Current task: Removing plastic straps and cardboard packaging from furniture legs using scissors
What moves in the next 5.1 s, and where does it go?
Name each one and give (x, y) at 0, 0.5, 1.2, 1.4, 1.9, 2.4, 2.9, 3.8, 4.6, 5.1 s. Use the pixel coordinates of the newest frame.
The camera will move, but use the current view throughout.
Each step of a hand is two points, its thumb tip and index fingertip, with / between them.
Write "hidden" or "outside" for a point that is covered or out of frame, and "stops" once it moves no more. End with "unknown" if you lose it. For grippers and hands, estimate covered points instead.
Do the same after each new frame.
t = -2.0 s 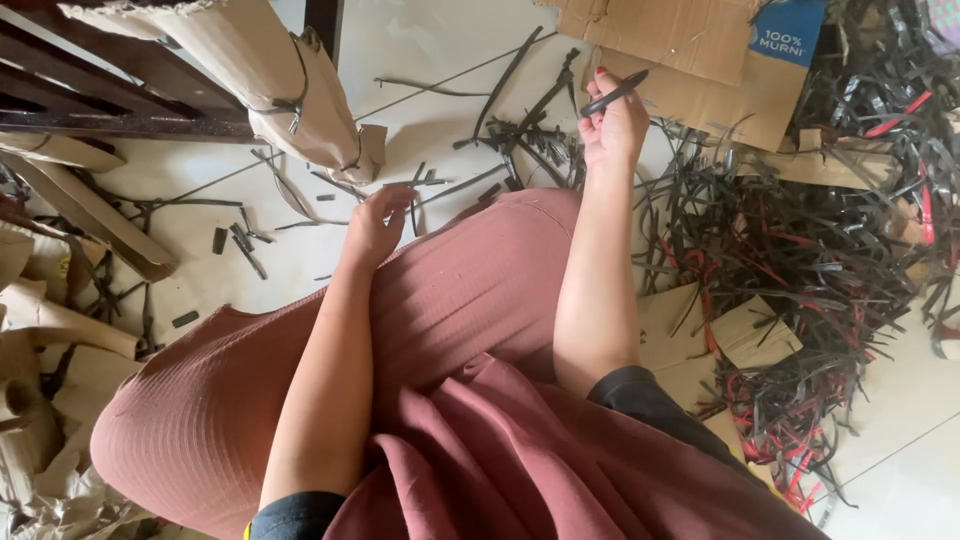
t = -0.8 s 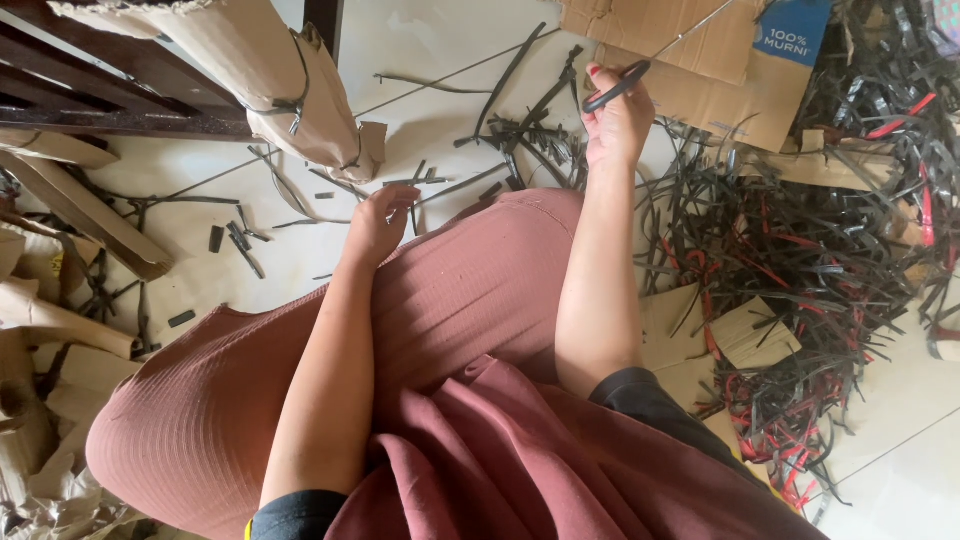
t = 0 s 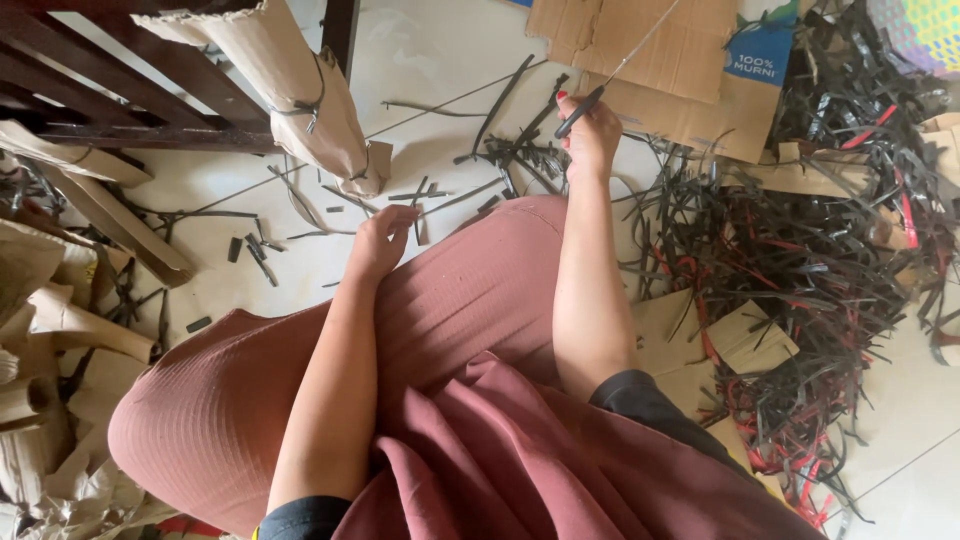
black-handled scissors: (607, 83) (595, 80) (601, 82) (606, 83) (630, 95) (671, 129) (695, 143) (734, 186) (509, 131) (444, 193)
black plastic strap: hidden hidden hidden hidden hidden hidden hidden hidden (374, 167) (396, 127)
left hand: (397, 228)/(416, 213) (396, 233)/(415, 219) (413, 223)/(389, 246) (412, 228)/(398, 252) (420, 250)/(388, 256) (429, 253)/(404, 255) (383, 283)/(367, 281) (463, 244)/(457, 238) (378, 197)/(405, 176) (382, 183)/(389, 154)
right hand: (560, 97)/(566, 101) (550, 102)/(560, 106) (557, 100)/(567, 111) (561, 93)/(567, 106) (591, 101)/(590, 116) (643, 105)/(633, 109) (659, 115)/(657, 120) (693, 190)/(706, 193) (470, 156)/(477, 158) (401, 250)/(420, 255)

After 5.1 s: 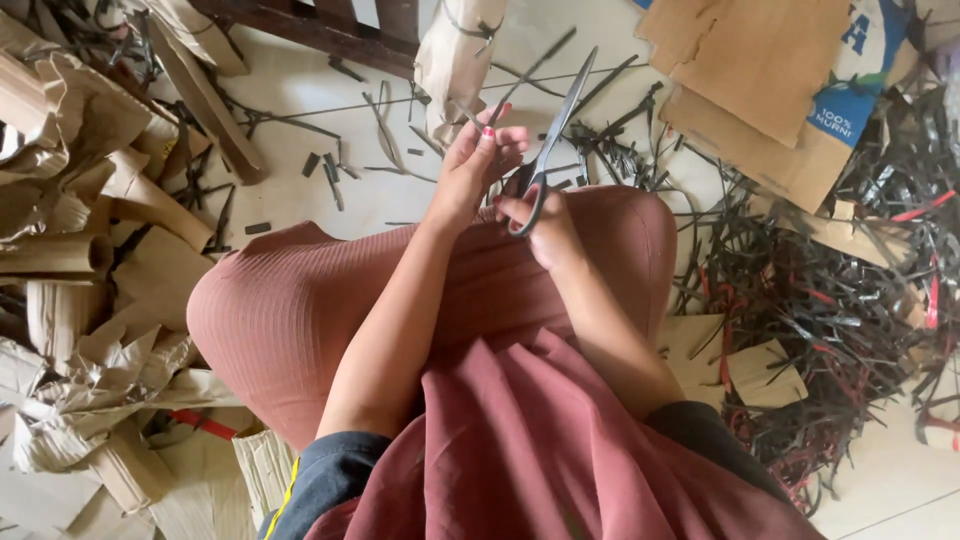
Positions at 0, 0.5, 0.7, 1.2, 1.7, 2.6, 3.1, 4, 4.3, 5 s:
black-handled scissors: (545, 156) (503, 174) (474, 181) (488, 168) (477, 170) (458, 174) stops
black plastic strap: (518, 81) (348, 102) (387, 103) (450, 188) (477, 143) (271, 204) (259, 208) (239, 230) stops
left hand: (489, 131)/(500, 106) (369, 96)/(397, 98) (402, 104)/(430, 119) (473, 154)/(471, 181) (485, 181)/(475, 200) (227, 222)/(236, 222) (121, 40)/(120, 34) (167, 111)/(75, 82) (147, 114)/(70, 111) (179, 109)/(89, 114)
right hand: (488, 200)/(503, 210) (476, 169)/(475, 191) (449, 191)/(449, 192) (442, 221)/(447, 222) (481, 164)/(460, 147) (283, 229)/(298, 255) (286, 235)/(291, 248) (275, 239)/(284, 255) stops

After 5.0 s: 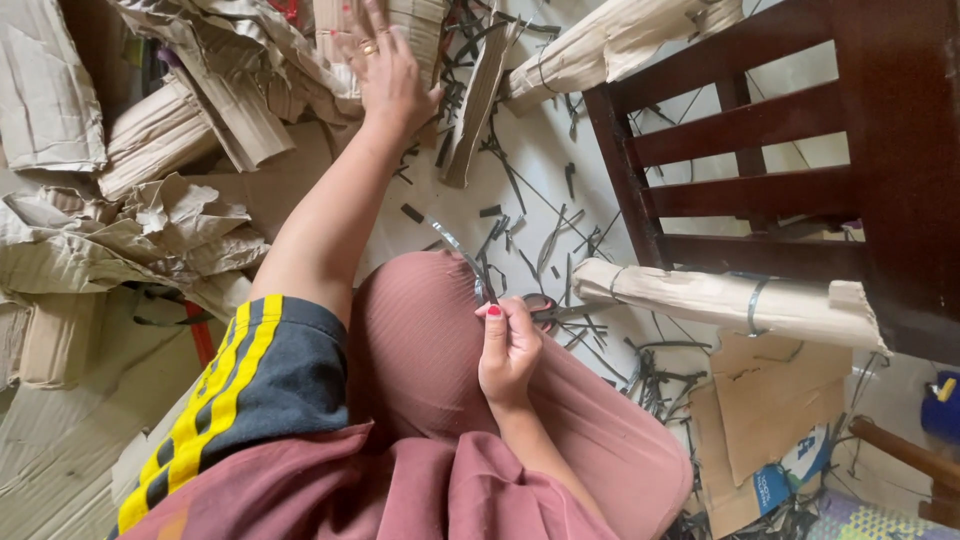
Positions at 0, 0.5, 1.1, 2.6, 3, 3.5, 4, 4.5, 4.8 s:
black plastic strap: (473, 264) (474, 261) hidden (678, 356) (705, 373) hidden hidden hidden hidden
long curled cardboard strip: (478, 102) (486, 105) (638, 321) (655, 333) (673, 350) (691, 382) (722, 416) (734, 419) (735, 418)
dark wooden chair wrapped in cardboard: (818, 158) (818, 158) (818, 158) (756, 124) (766, 124) (762, 143) (778, 115) (763, 86) (779, 69)
left hand: (448, 88)/(390, 21) (457, 132)/(446, 136) (543, 352)/(531, 366) (617, 168)/(573, 138) (637, 168)/(587, 129) (572, 192)/(534, 151) (583, 150)/(570, 138) (594, 95)/(587, 84) (584, 94)/(557, 67)
right hand: (496, 311)/(480, 315) (496, 312)/(479, 315) (566, 371)/(568, 326) (629, 352)/(645, 343) (641, 369)/(651, 355) (665, 384)/(675, 385) (704, 401)/(714, 405) (722, 418)/(731, 423) (720, 416)/(720, 417)

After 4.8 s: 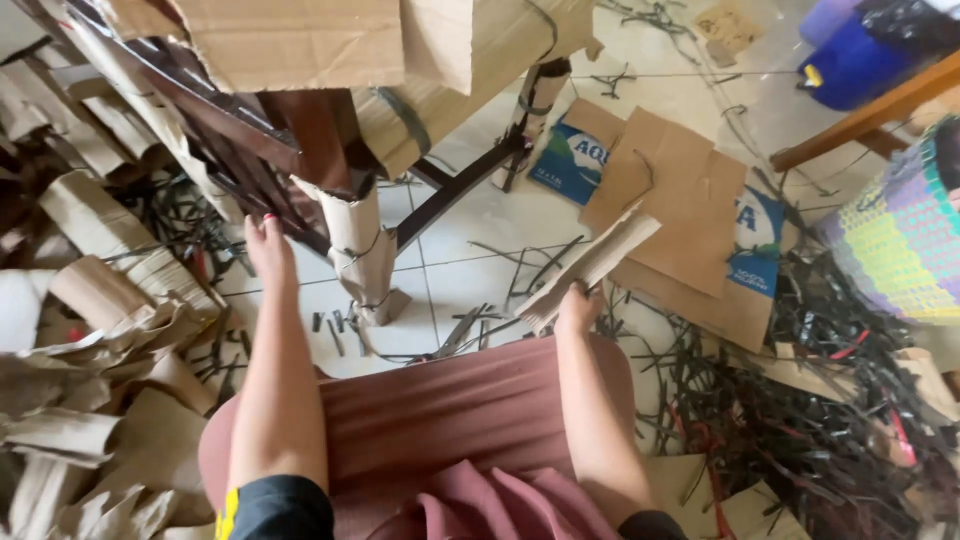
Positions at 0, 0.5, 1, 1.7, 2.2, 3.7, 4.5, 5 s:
black plastic strap: hidden hidden hidden hidden hidden (454, 362) (432, 303) (448, 385)
long curled cardboard strip: (590, 268) (621, 214) (568, 88) (579, 183) (575, 260) (399, 309) (343, 229) (340, 264)
dark wooden chair wrapped in cardboard: (345, 90) (342, 104) (378, 55) (385, 108) (368, 141) (357, 130) stops
left hand: (266, 211)/(245, 213) (372, 214)/(289, 184) (357, 229)/(287, 212) (315, 267)/(226, 224) (255, 270)/(154, 209) (373, 296)/(377, 277) (231, 249)/(283, 230) (302, 258)/(297, 219)
right hand: (577, 279)/(590, 278) (596, 207)/(612, 210) (552, 72)/(547, 65) (585, 161)/(609, 143) (581, 229)/(605, 221) (455, 308)/(445, 292) (436, 245)/(404, 229) (417, 361)/(422, 347)

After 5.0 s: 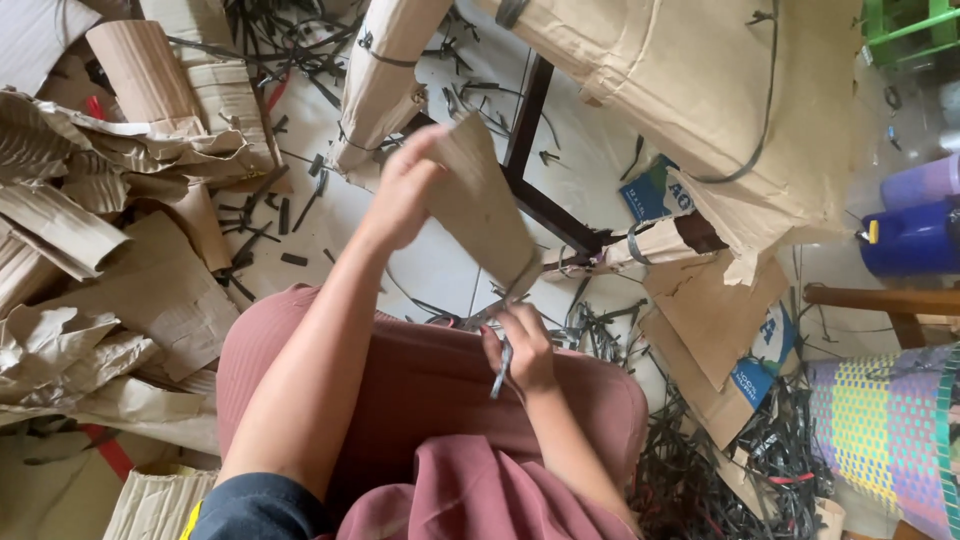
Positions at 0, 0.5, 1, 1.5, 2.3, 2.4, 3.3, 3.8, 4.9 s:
black plastic strap: (502, 364) (511, 286) (490, 269) (504, 221) (528, 214) (525, 214) (503, 256) (471, 218) (451, 205)
long curled cardboard strip: (483, 202) (529, 175) (500, 183) stops
left hand: (432, 168)/(449, 124) (440, 137)/(434, 95) (429, 152)/(412, 134) (467, 179)/(450, 195) (477, 175)/(448, 177) (483, 179)/(453, 177) (492, 257)/(486, 218) (448, 172)/(447, 178) (428, 129)/(426, 146)
right hand: (483, 327)/(490, 314) (496, 280)/(498, 263) (485, 285)/(500, 261) (509, 249)/(543, 210) (519, 244)/(546, 208) (516, 243)/(542, 207) (489, 265)/(491, 256) (508, 290)/(497, 286) (510, 320)/(534, 283)

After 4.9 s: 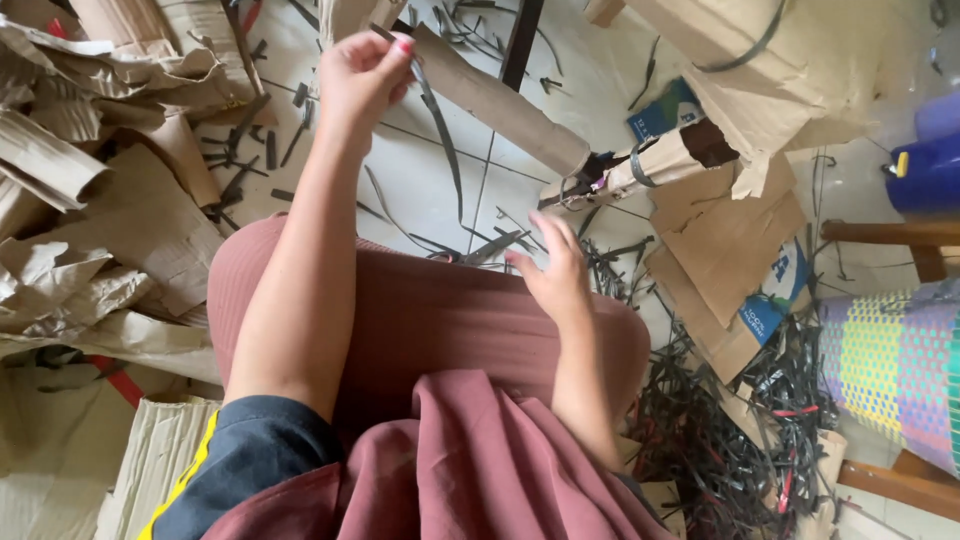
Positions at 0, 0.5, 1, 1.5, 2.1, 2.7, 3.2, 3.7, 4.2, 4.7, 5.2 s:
black plastic strap: (441, 127) (481, 133) (540, 74) (556, 67) (654, 128) (567, 133) (516, 177) (554, 160) (573, 116) (541, 124) (588, 135)
left hand: (412, 40)/(411, 60) (468, 81)/(463, 92) (421, 80)/(429, 112) (425, 143)/(403, 143) (466, 189)/(450, 183) (499, 178)/(478, 123) (491, 208)/(501, 205) (546, 170)/(548, 178) (552, 159)/(576, 142) (548, 149)/(552, 136) (536, 156)/(532, 78)
right hand: (507, 251)/(532, 213) (487, 180)/(481, 167) (575, 153)/(577, 142) (596, 116)/(595, 94) (649, 161)/(658, 143) (585, 141)/(583, 133) (575, 143)/(574, 132) (560, 159)/(555, 138) (567, 178)/(551, 157) (558, 151)/(553, 129) (558, 154)/(553, 154)

